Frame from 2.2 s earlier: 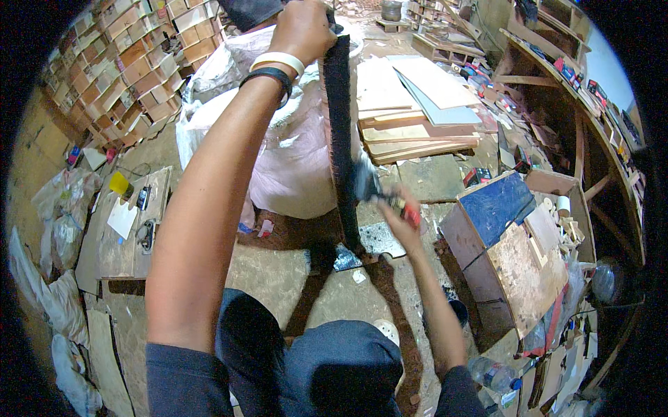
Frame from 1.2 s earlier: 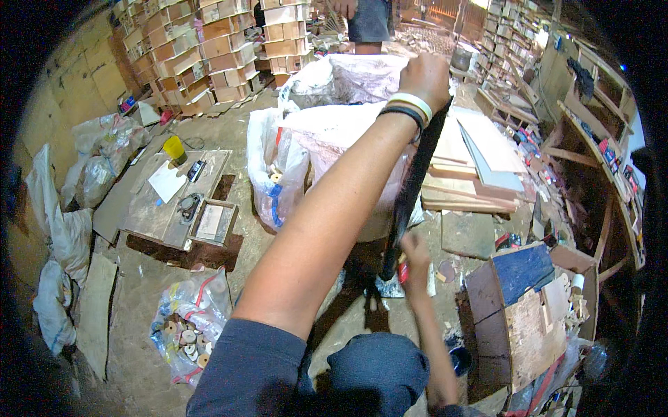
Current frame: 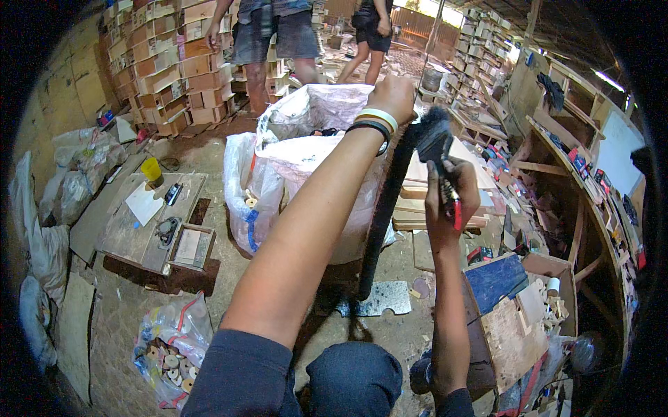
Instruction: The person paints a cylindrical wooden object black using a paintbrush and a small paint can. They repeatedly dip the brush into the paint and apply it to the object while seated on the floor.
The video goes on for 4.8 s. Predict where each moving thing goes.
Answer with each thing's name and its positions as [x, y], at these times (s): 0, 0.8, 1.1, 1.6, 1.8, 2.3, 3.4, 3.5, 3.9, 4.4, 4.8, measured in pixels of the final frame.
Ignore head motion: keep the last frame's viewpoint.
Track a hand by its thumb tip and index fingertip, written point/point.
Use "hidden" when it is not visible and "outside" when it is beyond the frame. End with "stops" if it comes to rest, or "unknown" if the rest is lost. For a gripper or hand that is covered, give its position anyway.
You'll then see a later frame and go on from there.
paintbrush with red-tipped handle: [441, 167] [426, 171] [394, 256] [408, 226] [439, 161] [377, 315] [465, 366] [463, 368] [452, 368] [448, 369] [437, 367]
left hand: [408, 107]/[400, 101] [389, 101]/[399, 72] [386, 106]/[386, 97] [397, 107]/[390, 99] [398, 104]/[392, 95] [396, 105]/[387, 97] [387, 109]/[393, 105] [380, 105]/[385, 99] [378, 99]/[377, 93] [390, 101]/[389, 96] [395, 104]/[394, 97]
right hand: [434, 175]/[443, 177] [417, 184]/[425, 171] [391, 260]/[395, 248] [403, 229]/[411, 222] [430, 180]/[439, 175] [370, 319]/[381, 306] [462, 370]/[469, 370] [461, 371]/[468, 371] [448, 372]/[458, 372] [447, 372]/[455, 370] [433, 370]/[441, 367]

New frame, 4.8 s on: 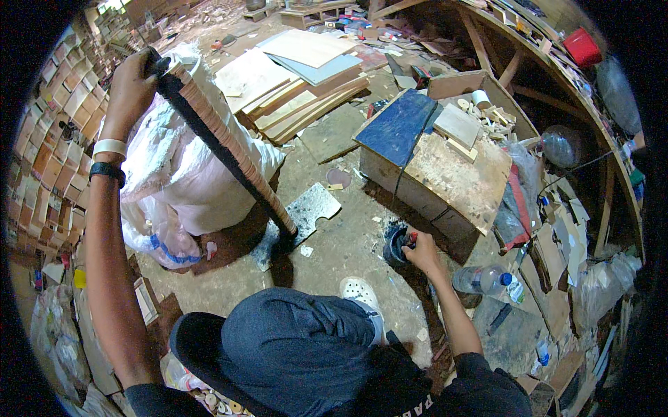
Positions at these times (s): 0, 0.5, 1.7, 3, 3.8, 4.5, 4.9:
long cylinder of wooden discs on a rod: [228, 151] [228, 152] [229, 156] [237, 162] stops
paintbrush with red-tipped handle: [405, 241] [440, 226] [423, 251] [260, 84] [278, 83] [289, 67] [288, 60]
left hand: [154, 68]/[152, 63] [158, 65]/[151, 65] [170, 68]/[163, 68] [182, 71]/[177, 67] [192, 67]/[186, 64] [192, 70]/[188, 65] [184, 77]/[182, 68]
right hand: [404, 247]/[409, 238] [437, 234]/[447, 228] [423, 254]/[433, 249] [265, 91]/[282, 82] [283, 103]/[291, 87] [290, 86]/[305, 71] [297, 63]/[303, 41]

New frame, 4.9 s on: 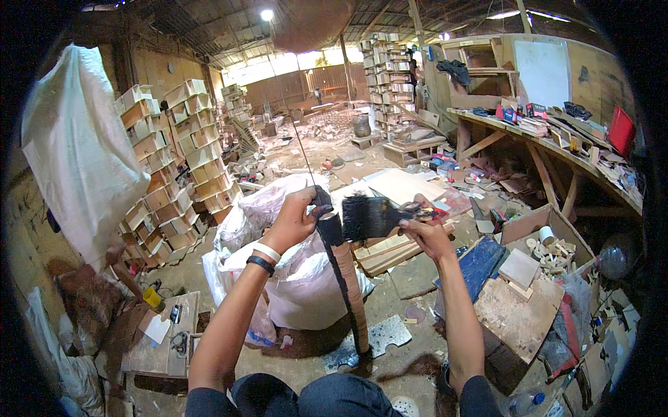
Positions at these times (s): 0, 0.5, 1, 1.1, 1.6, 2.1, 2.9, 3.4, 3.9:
long cylinder of wooden discs on a rod: [348, 284] [349, 284] [346, 284] [345, 283] [344, 281] [342, 284] [330, 280] [325, 278] [325, 276]
paintbrush with red-tipped handle: [395, 216] [390, 217] [394, 211] [388, 227] [379, 246] [378, 239] [362, 284] [350, 259] [384, 351]
left hand: [322, 210]/[322, 203] [326, 209]/[325, 204] [322, 205]/[319, 201] [323, 204]/[320, 199] [325, 202]/[323, 196] [327, 201]/[323, 195] [299, 206]/[296, 204] [288, 200]/[280, 199] [282, 198]/[275, 198]
right hand: [401, 220]/[406, 201] [398, 222]/[405, 204] [394, 224]/[403, 211] [390, 242]/[399, 234] [380, 260]/[387, 257] [378, 258]/[386, 254] [361, 291]/[366, 285] [351, 268]/[356, 262] [382, 352]/[387, 346]

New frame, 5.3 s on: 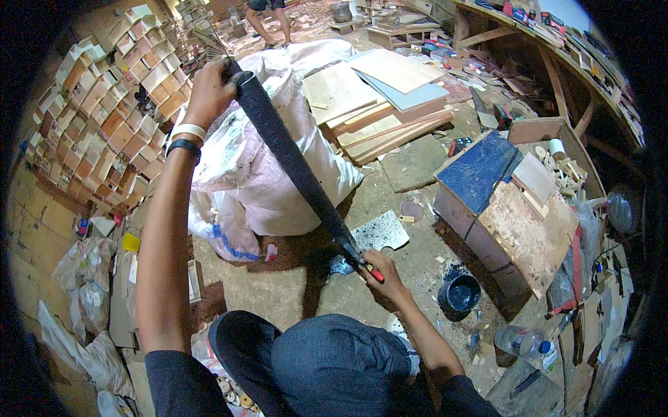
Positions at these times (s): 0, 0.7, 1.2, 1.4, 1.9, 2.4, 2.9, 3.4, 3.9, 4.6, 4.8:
paintbrush with red-tipped handle: [362, 264] [381, 262] [379, 266] [375, 241] [381, 251] [374, 273] [373, 259] [383, 255] [357, 206] [376, 252] [388, 241]
left hand: [234, 78]/[231, 75] [235, 74]/[232, 70] [235, 72]/[230, 68] [231, 74]/[226, 71] [232, 74]/[229, 68] [228, 80]/[225, 78] [225, 80]/[224, 82] [232, 77]/[229, 78] [232, 80]/[229, 78] [242, 82]/[244, 77] [244, 79]/[245, 74]
right hand: [359, 262]/[364, 257] [377, 264]/[381, 258] [375, 264]/[381, 258] [371, 250]/[380, 247] [375, 260]/[382, 258] [372, 271]/[378, 269] [373, 261]/[380, 261] [381, 254]/[388, 246] [353, 207]/[361, 201] [374, 250]/[382, 247] [387, 243]/[395, 238]

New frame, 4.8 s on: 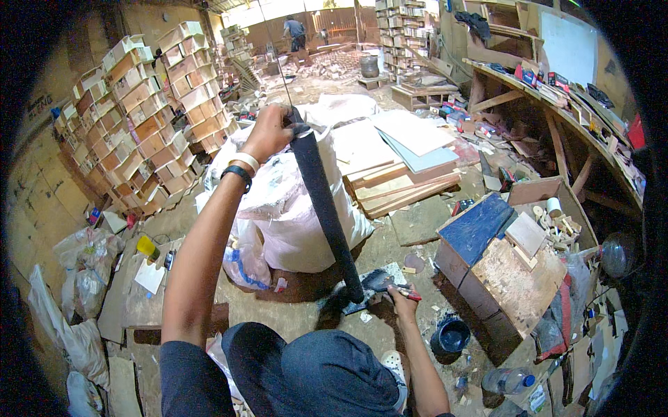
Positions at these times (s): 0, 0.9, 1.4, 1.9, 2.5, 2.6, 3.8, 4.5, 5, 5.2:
long cylinder of wooden discs on a rod: [327, 214] [342, 222] [336, 222] [341, 225] [349, 226] [350, 225] [346, 218] [340, 212] stops
paintbrush with red-tipped handle: [390, 287] [410, 306] [411, 234] [371, 190] [399, 178] [389, 188] [374, 259] [398, 153] [376, 183] [367, 263]
left hand: [293, 129]/[293, 124] [336, 122]/[319, 123] [330, 127]/[320, 126] [326, 130]/[326, 125] [342, 135]/[344, 129] [342, 134]/[344, 128] [342, 123]/[332, 121] [326, 126]/[321, 124] [321, 129]/[318, 123] [332, 126]/[325, 124]
right hand: [389, 289]/[396, 285] [407, 307]/[419, 301] [411, 240]/[419, 236] [375, 191]/[393, 194] [395, 184]/[406, 189] [385, 197]/[397, 198] [372, 267]/[376, 256] [392, 168]/[406, 165] [374, 204]/[378, 194] [369, 260]/[363, 250]

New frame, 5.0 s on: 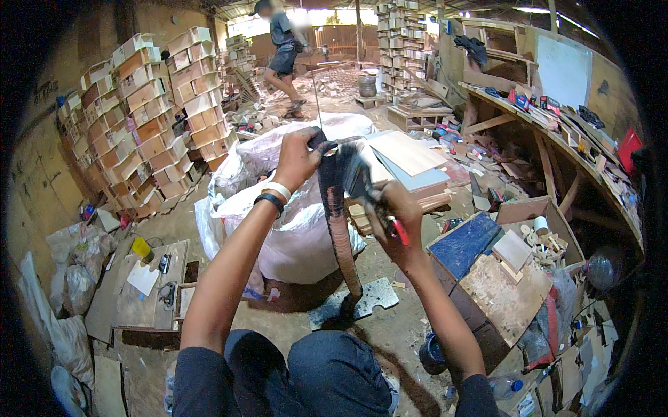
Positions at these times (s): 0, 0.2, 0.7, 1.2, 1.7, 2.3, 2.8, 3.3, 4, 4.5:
long cylinder of wooden discs on a rod: [338, 227] [341, 224] [325, 223] [326, 218] [324, 215] stops
paintbrush with red-tipped handle: [374, 199] [361, 273] [352, 196] [347, 239] [337, 247] [339, 242] [348, 272] [358, 259] [339, 222] [377, 287]
left hand: [326, 147]/[323, 141] [335, 144]/[329, 142] [305, 138]/[298, 139] [303, 137]/[293, 137] [304, 136]/[293, 137] [299, 139]/[294, 138] [301, 138]/[292, 138] [293, 138]/[289, 136] [293, 138]/[282, 138] [284, 139]/[276, 141]
right hand: [371, 218]/[376, 209] [364, 270]/[359, 261] [350, 206]/[355, 199] [349, 246]/[347, 236] [339, 252]/[336, 240] [340, 245]/[336, 234] [348, 275]/[344, 263] [358, 263]/[359, 256] [343, 229]/[344, 223] [378, 297]/[382, 293]

